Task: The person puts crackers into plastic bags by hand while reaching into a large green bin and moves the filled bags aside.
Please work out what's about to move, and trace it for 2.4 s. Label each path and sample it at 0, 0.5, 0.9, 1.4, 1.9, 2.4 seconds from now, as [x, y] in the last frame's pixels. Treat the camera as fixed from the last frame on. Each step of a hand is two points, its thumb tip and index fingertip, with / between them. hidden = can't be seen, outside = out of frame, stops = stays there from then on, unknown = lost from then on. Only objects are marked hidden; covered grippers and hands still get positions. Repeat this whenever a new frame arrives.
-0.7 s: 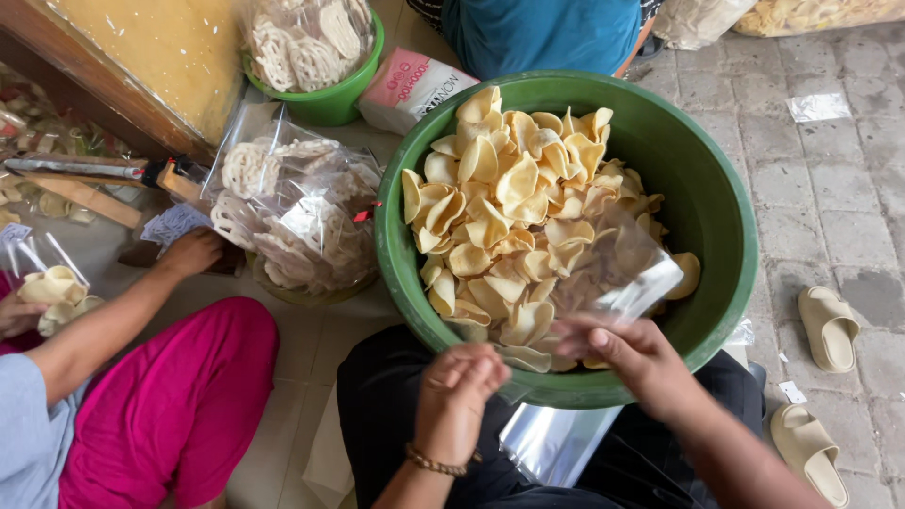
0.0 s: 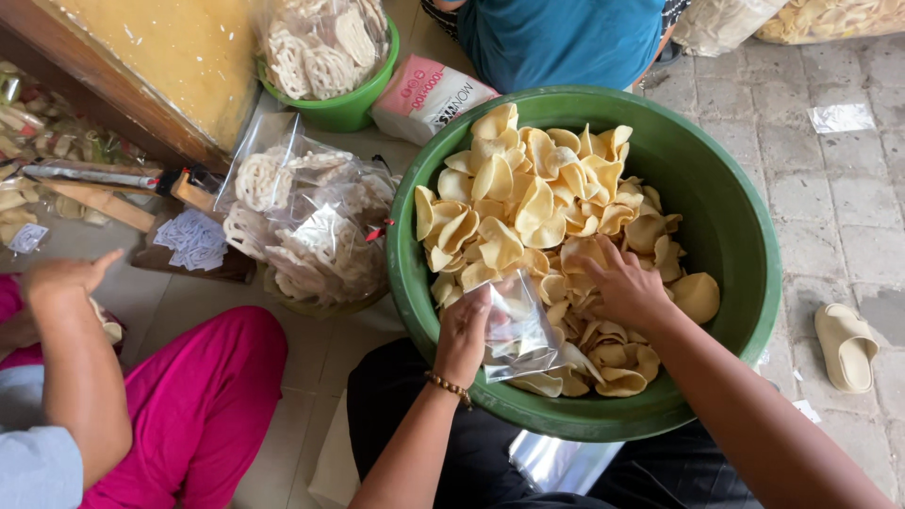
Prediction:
clear plastic bag: [516, 328] [532, 342] [522, 344] [539, 341] [576, 377] [565, 346]
handful of yellow crackers: hidden hidden hidden [620, 249] [599, 311] [569, 300]
left hand: [490, 293]/[507, 288] [494, 314]/[507, 309] [490, 315]/[493, 306] [519, 311]/[519, 312] [584, 340]/[591, 303] [547, 319]/[558, 278]
right hand: [591, 313]/[578, 263] [606, 294]/[590, 270] [597, 302]/[587, 271] [613, 261]/[611, 237] [588, 333]/[589, 314] [567, 322]/[564, 309]

